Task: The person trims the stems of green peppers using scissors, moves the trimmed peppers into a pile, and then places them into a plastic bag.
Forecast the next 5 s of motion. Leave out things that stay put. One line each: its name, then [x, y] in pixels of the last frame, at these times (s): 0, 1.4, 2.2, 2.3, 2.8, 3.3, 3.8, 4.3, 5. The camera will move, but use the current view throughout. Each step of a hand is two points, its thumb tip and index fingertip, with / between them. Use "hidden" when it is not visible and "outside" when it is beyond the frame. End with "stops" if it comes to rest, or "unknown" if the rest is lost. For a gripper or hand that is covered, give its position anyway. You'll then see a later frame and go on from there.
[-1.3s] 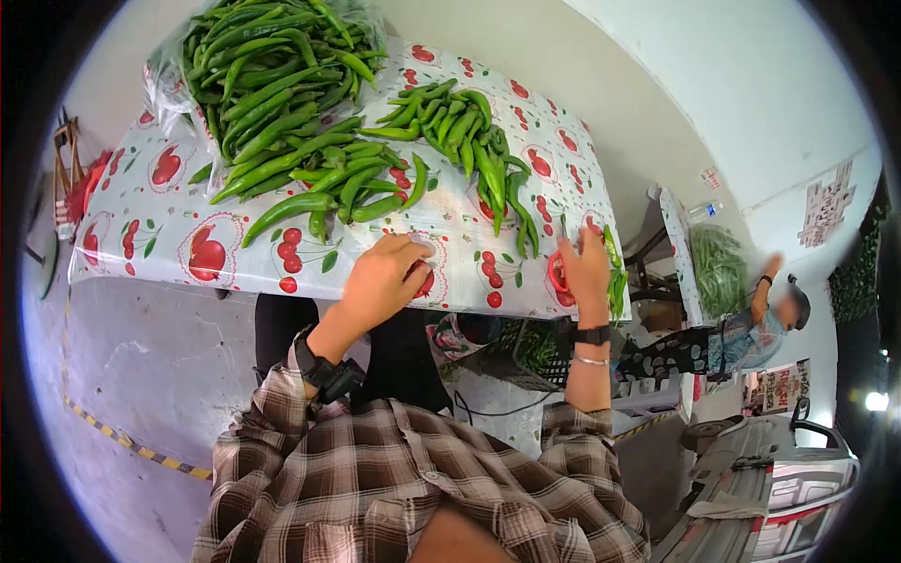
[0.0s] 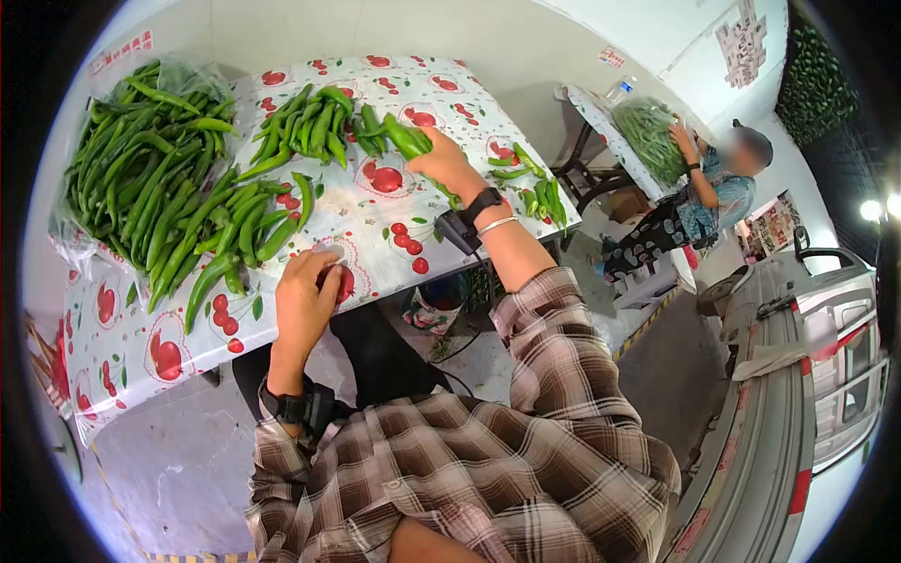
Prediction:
bunch of long green peppers: [411, 144] [320, 168] [312, 204] [310, 205] [299, 212] [301, 209] [202, 172] [153, 194] [156, 212]
left hand: [337, 270]/[333, 260] [370, 188]/[328, 141] [327, 191]/[311, 161] [320, 192]/[306, 163] [295, 201]/[300, 181] [305, 185]/[304, 177] [222, 152]/[210, 134] [213, 196]/[196, 161] [199, 239]/[186, 208]
right hand: [408, 168]/[413, 135] [322, 211]/[352, 132] [335, 190]/[342, 132] [342, 182]/[342, 132] [318, 198]/[304, 178] [315, 182]/[327, 199] [224, 166]/[219, 174] [259, 172]/[249, 170] [420, 217]/[407, 205]

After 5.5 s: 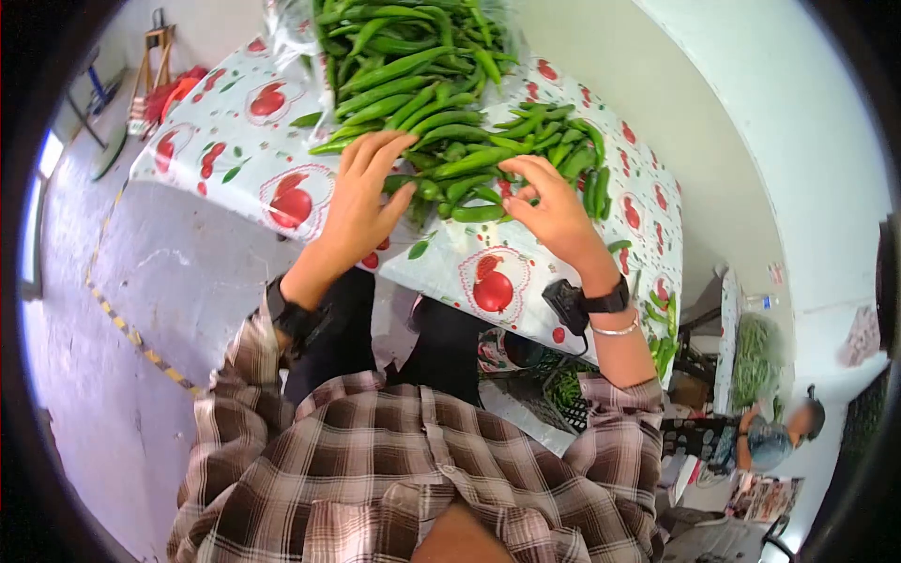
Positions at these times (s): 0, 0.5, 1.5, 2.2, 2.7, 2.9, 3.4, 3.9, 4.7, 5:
dark green pepper: [601, 190] [601, 190] [599, 178] [605, 219] stops
short green pepper: hidden hidden hidden hidden hidden hidden [490, 192] [530, 222] [598, 216] [665, 300]
left hand: [406, 186]/[412, 139] [404, 198]/[404, 151] [400, 194]/[408, 173] [398, 201]/[407, 174] [396, 200]/[401, 175] [395, 200]/[401, 175] [395, 201]/[400, 175] [398, 202]/[404, 180] stops
right hand: [512, 203]/[506, 170] [624, 251]/[621, 234] [575, 197]/[596, 192] [590, 234]/[604, 226] [582, 198]/[589, 175] [480, 175]/[475, 144] [479, 204]/[479, 172] [519, 234]/[519, 203] [609, 229]/[605, 216] [675, 305]/[673, 302]

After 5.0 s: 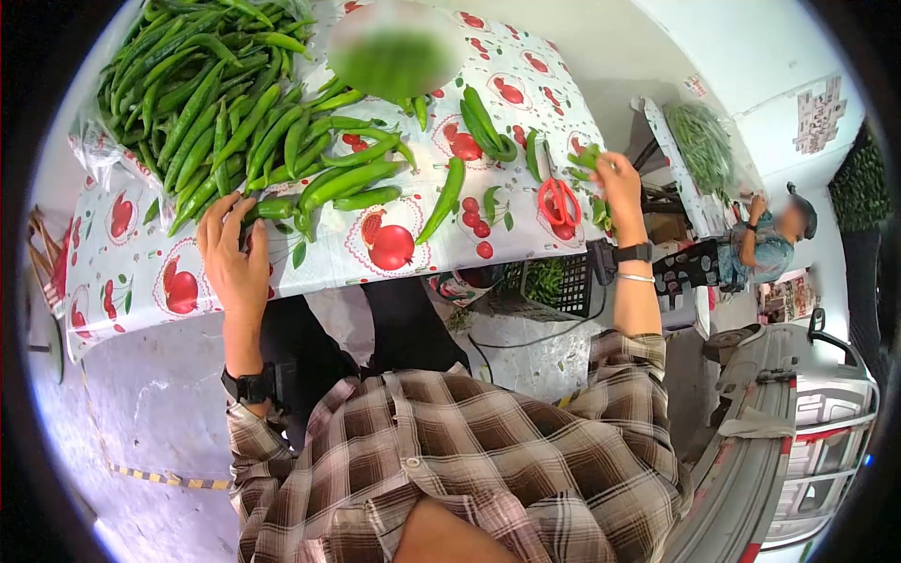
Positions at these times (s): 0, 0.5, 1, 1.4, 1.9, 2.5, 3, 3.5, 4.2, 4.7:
dark green pepper: [480, 121] [480, 121] [480, 121] [480, 121] [480, 121] [480, 121] [474, 130] [405, 167] [351, 140] [351, 140]
long light green pepper: [445, 200] [445, 200] [428, 205] [356, 205] [343, 209] stops
curved dark green pepper: hidden hidden hidden hidden hidden hidden hidden hidden [338, 271] [383, 250]
right hand: [597, 158]/[595, 156] [552, 182]/[548, 163] [451, 199]/[429, 180] [385, 204]/[381, 187] [436, 175]/[433, 157] [506, 161]/[508, 142] [473, 158]/[488, 154] [409, 180]/[415, 191] [351, 225]/[348, 190] [395, 252]/[391, 236]

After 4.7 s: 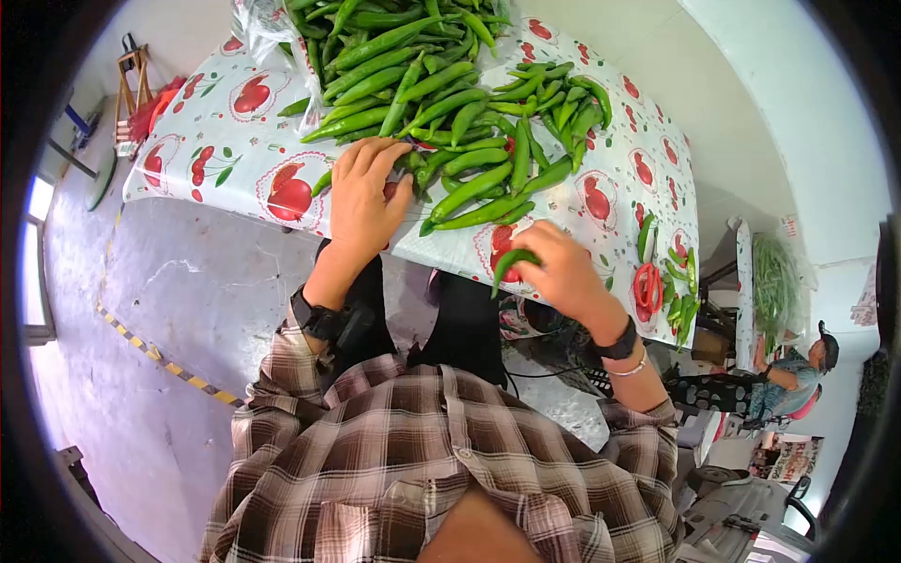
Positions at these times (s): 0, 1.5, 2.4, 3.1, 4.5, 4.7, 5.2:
clear plastic bag of green peppers: [383, 39] [383, 39] [383, 39] [383, 39] outside outside outside
curved dark green pepper: [512, 260] [505, 219] [505, 219] hidden hidden hidden hidden
small handful of green peppers: hidden hidden hidden [575, 90] outside outside outside
left hand: [404, 179]/[404, 146] [400, 191]/[407, 149] [391, 167]/[404, 145] outside outside outside outside
right hand: [521, 267]/[524, 252] [566, 199]/[554, 184] [564, 187]/[548, 174] [588, 57]/[572, 63] outside outside outside

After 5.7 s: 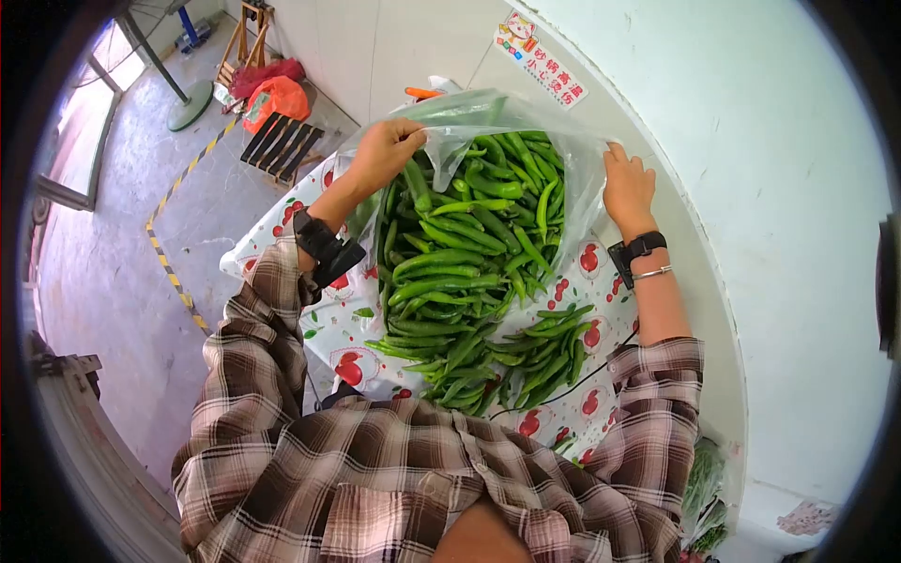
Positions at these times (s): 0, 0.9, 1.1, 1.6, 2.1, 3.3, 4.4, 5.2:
clear plastic bag of green peppers: [476, 200] [481, 251] [481, 251] [481, 251] [481, 251] [481, 251] [478, 179] [466, 199]
left hand: [424, 133]/[419, 135] [398, 336]/[413, 316] [409, 374]/[421, 355] [418, 364]/[428, 323] [433, 353]/[461, 324] [435, 299]/[491, 258] [490, 187]/[529, 149] [464, 216]/[515, 176]
right hand: [613, 174]/[605, 158] [549, 409]/[543, 401] [538, 443]/[530, 436] [497, 451]/[486, 442] [495, 442]/[485, 434] [510, 372]/[495, 352] [519, 186]/[531, 162] [538, 228]/[543, 201]

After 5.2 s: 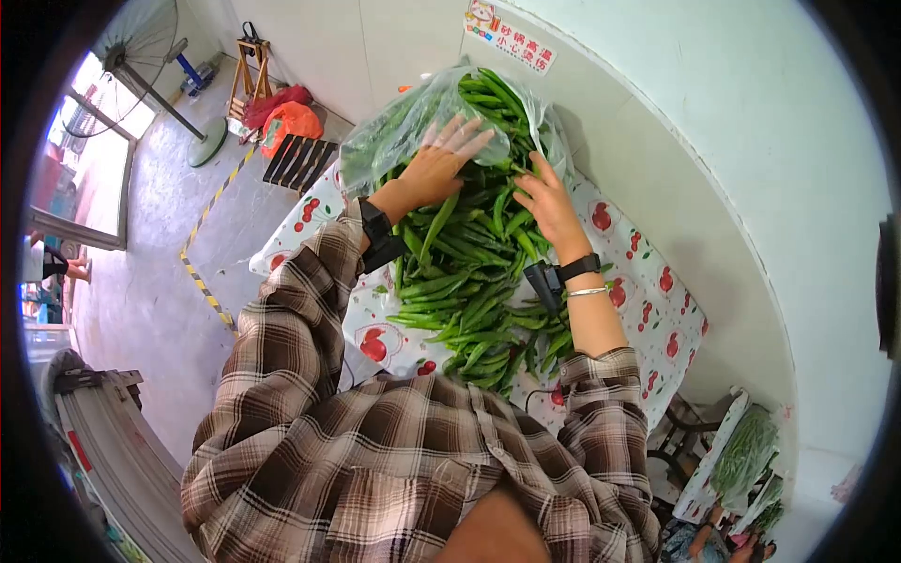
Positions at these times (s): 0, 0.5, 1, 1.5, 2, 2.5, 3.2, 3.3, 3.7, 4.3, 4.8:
large handful of green peppers: hidden [455, 300] [455, 300] [455, 300] [459, 309] [470, 310] [488, 316] [490, 315] [493, 260] [475, 190] [463, 183]
left hand: [456, 179]/[491, 132] [431, 289]/[435, 242] [427, 327]/[425, 275] [430, 316]/[433, 272] [446, 328]/[439, 282] [459, 336]/[452, 289] [476, 348]/[471, 298] [479, 350]/[474, 299] [482, 312]/[469, 255] [448, 228]/[439, 173] [435, 228]/[422, 165]
right hand: [525, 176]/[529, 154] [556, 293]/[547, 276] [512, 396]/[503, 389] [503, 382]/[496, 370] [499, 349]/[493, 343] [504, 329]/[496, 330] [509, 327]/[493, 323] [509, 327]/[494, 321] [507, 285]/[498, 268] [445, 216]/[492, 197] [444, 204]/[484, 192]

